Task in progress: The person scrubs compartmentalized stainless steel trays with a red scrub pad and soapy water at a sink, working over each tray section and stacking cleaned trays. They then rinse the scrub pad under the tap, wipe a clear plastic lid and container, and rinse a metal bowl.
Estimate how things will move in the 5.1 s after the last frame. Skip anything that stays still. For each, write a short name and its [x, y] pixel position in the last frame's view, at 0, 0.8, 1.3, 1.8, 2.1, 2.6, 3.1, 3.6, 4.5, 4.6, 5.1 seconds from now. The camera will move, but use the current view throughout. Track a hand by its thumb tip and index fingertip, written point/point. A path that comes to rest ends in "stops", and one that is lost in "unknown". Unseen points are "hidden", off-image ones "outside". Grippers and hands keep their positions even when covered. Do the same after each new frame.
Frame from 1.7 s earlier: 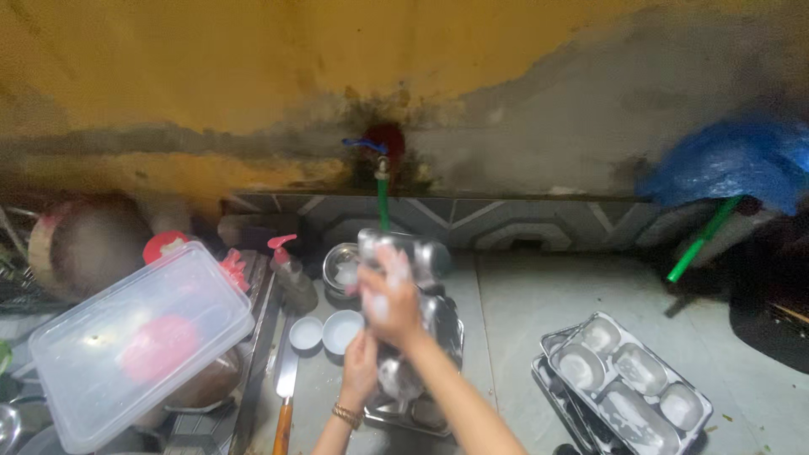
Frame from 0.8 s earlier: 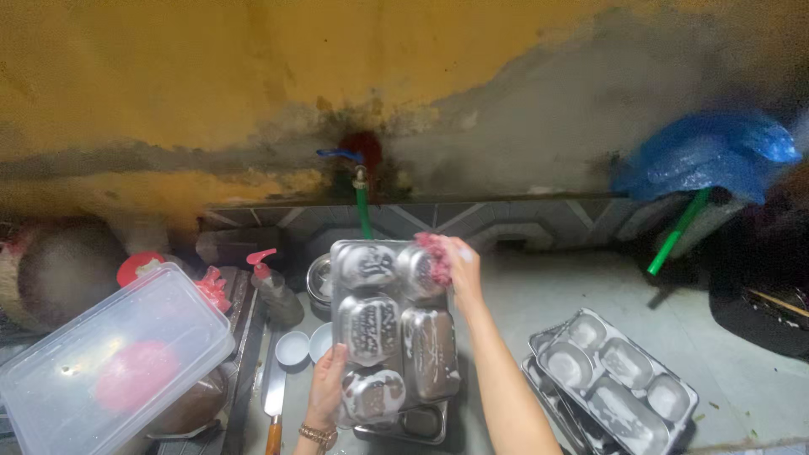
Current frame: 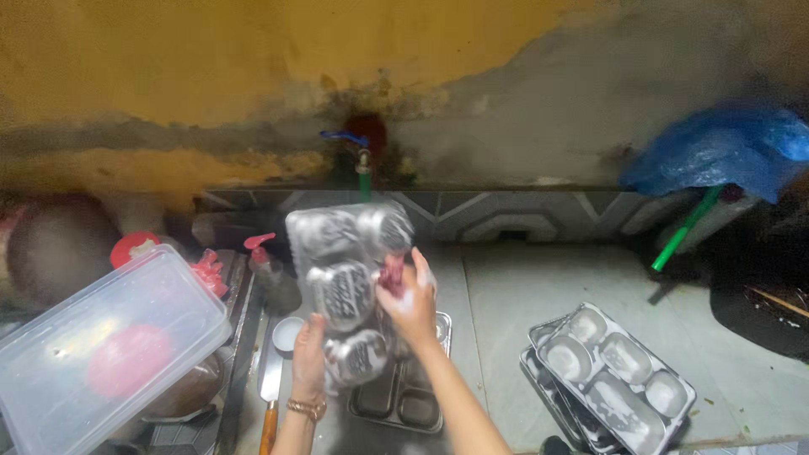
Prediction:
steel compartment tray: [354, 291] [360, 291] [430, 312] [656, 369] [632, 392] stops
steel compartment tray: [402, 385] [402, 385] [402, 385] [414, 361] [412, 360] [420, 337] [414, 295] [406, 294] [379, 330] [375, 326] [401, 343]
red scrub pad: [393, 274] [406, 313] [479, 299] [602, 349] [560, 377] [500, 349] [461, 354] [458, 328] [375, 338] [394, 341] [421, 294]
left hand: [317, 317]/[335, 319] [313, 311]/[340, 299] [360, 319]/[376, 324] [353, 389]/[333, 376] [339, 397]/[330, 388] [363, 383]/[363, 383] [350, 357]/[347, 327] [362, 349]/[364, 328] [356, 329]/[377, 319] [362, 325]/[369, 314] [377, 352]/[394, 303]
right hand: [379, 289]/[385, 271] [408, 316]/[436, 292] [472, 297]/[465, 293] [596, 362]/[614, 329] [560, 394]/[575, 359] [507, 357]/[506, 338] [456, 357]/[457, 340] [452, 349]/[456, 327] [388, 355]/[372, 335] [397, 370]/[385, 347] [415, 308]/[408, 291]

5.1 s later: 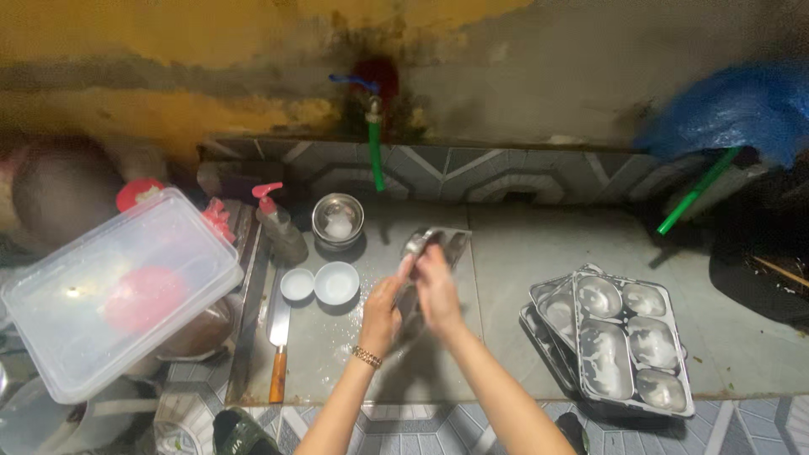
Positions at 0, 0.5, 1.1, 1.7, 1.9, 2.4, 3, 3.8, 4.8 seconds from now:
steel compartment tray: [427, 272] [431, 293] [434, 269] [387, 285] [392, 292] [412, 295] [401, 297] [412, 297] [406, 290]
red scrub pad: [427, 250] hidden hidden [406, 297] [449, 268] [479, 268] [434, 251] [445, 261] [417, 287]
left hand: [382, 304]/[400, 258] [386, 310]/[401, 260] [397, 295]/[427, 268] [385, 290]/[398, 281] [361, 294]/[384, 273] [360, 293]/[366, 246] [346, 293]/[343, 246] [360, 290]/[349, 248] [363, 290]/[354, 269]
right hand: [421, 263]/[414, 247] [416, 272]/[416, 266] [449, 274]/[442, 261] [410, 304]/[408, 289] [435, 275]/[434, 268] [469, 271]/[479, 258] [441, 268]/[431, 253] [445, 273]/[445, 258] [408, 296]/[415, 286]

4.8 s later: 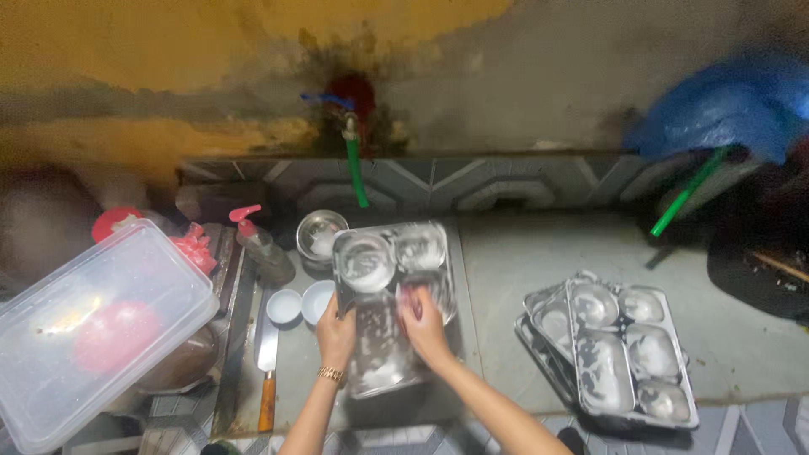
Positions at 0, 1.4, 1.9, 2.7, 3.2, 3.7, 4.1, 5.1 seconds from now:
steel compartment tray: [396, 307] [366, 279] [369, 274] [359, 271] [384, 294] [380, 287] [371, 263] [444, 337]
red scrub pad: [410, 301] [423, 298] [385, 278] [448, 263] [433, 253] [452, 293] [409, 342] [536, 290]
left hand: [353, 308]/[343, 287] [339, 305]/[339, 304] [346, 308]/[349, 314] [341, 306]/[339, 306] [349, 312]/[345, 301] [344, 306]/[333, 287] [355, 301]/[349, 295] [363, 311]/[375, 310]
right hand: [400, 311]/[407, 300] [425, 306]/[424, 289] [382, 289]/[386, 275] [445, 271]/[452, 242] [424, 259]/[424, 249] [449, 297]/[448, 284] [405, 335]/[401, 332] [544, 286]/[513, 266]

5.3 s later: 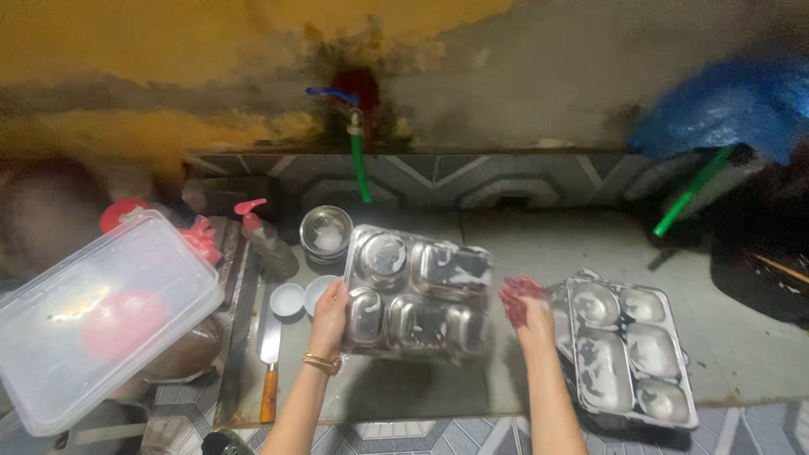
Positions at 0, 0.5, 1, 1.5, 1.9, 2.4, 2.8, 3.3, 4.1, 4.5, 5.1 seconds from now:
steel compartment tray: [416, 293] [410, 269] [400, 266] [402, 289] [398, 297] [373, 274] [379, 256] [398, 282] [394, 283] [464, 277] [636, 334]
red scrub pad: [520, 298] [373, 286] [420, 263] [457, 244] [419, 229] [459, 273] [377, 318] [448, 258] [474, 264] [529, 264] [571, 320]
left hand: [344, 286]/[355, 286] [350, 298]/[366, 296] [333, 290]/[350, 293] [348, 301]/[363, 292] [348, 304]/[361, 291] [300, 287]/[321, 281] [328, 288]/[346, 290] [357, 294]/[370, 295] [348, 293]/[361, 285] [399, 305]/[401, 295] [426, 311]/[430, 301]
right hand: [515, 284]/[519, 270] [364, 299]/[354, 278] [340, 325]/[335, 294] [460, 223]/[458, 211] [418, 230]/[414, 212] [468, 258]/[461, 249] [389, 306]/[409, 286] [445, 255]/[458, 260] [470, 254]/[478, 244] [517, 272]/[514, 248] [576, 331]/[585, 308]

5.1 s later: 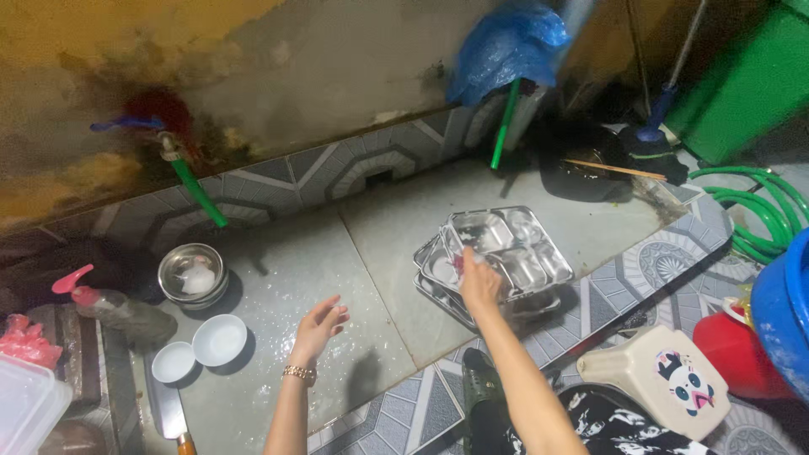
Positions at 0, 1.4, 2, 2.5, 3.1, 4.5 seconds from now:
steel compartment tray: [508, 253] [438, 240] [438, 240] [438, 240] hidden hidden
red scrub pad: [460, 263] [226, 322] [193, 325] [392, 292] [397, 293] [256, 426]
clear lidded plastic container: [25, 407] outside outside [296, 302] [341, 323] hidden
left hand: [337, 309]/[338, 298] outside outside [247, 336]/[220, 331] [306, 342]/[285, 334] outside
right hand: [467, 270]/[466, 248] [206, 310]/[201, 311] [173, 308]/[174, 308] [366, 290]/[367, 286] [379, 286]/[373, 273] [231, 423]/[229, 428]

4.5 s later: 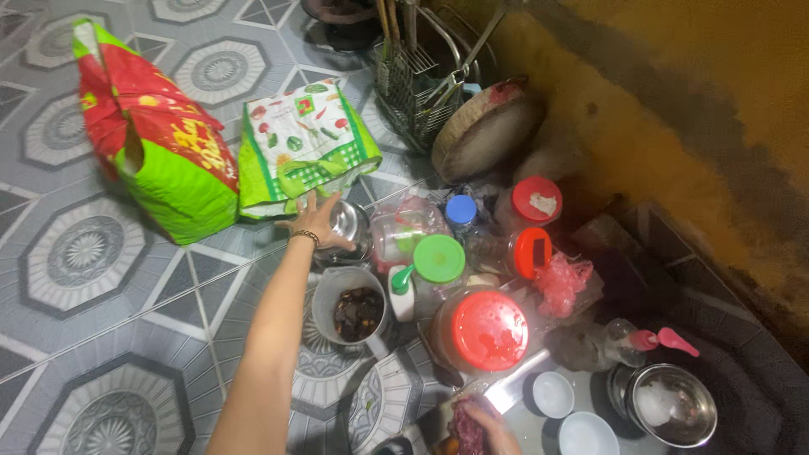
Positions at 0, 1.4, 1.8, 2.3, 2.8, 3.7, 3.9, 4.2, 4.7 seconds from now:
red scrub pad: [468, 430] [466, 419] [371, 365] [371, 383] [340, 422] [405, 416] [415, 409] [424, 414] [464, 429]
small steel pot: [339, 236] [295, 372] [311, 382] [318, 391] [310, 375] [303, 372] stops
round steel pot lid: [334, 225] [291, 363] [305, 369] [315, 380] [279, 350] [248, 364] [236, 365] stops
small clear jar: hidden hidden hidden hidden hidden [332, 350] [332, 350] [330, 345] [405, 362]
left hand: [353, 254]/[339, 194] [290, 403]/[326, 328] [302, 410]/[343, 343] [323, 429]/[350, 357] [320, 366]/[270, 311] [277, 324]/[242, 309] [321, 350]/[315, 334] [337, 370]/[348, 331] [395, 392]/[415, 329]
right hand: [469, 404]/[461, 396] [463, 391]/[459, 383] [366, 365]/[359, 342] [370, 363]/[370, 358] [348, 385]/[349, 382] [404, 387]/[403, 379] [413, 383]/[411, 376] [423, 389]/[420, 380] [481, 406]/[467, 371]

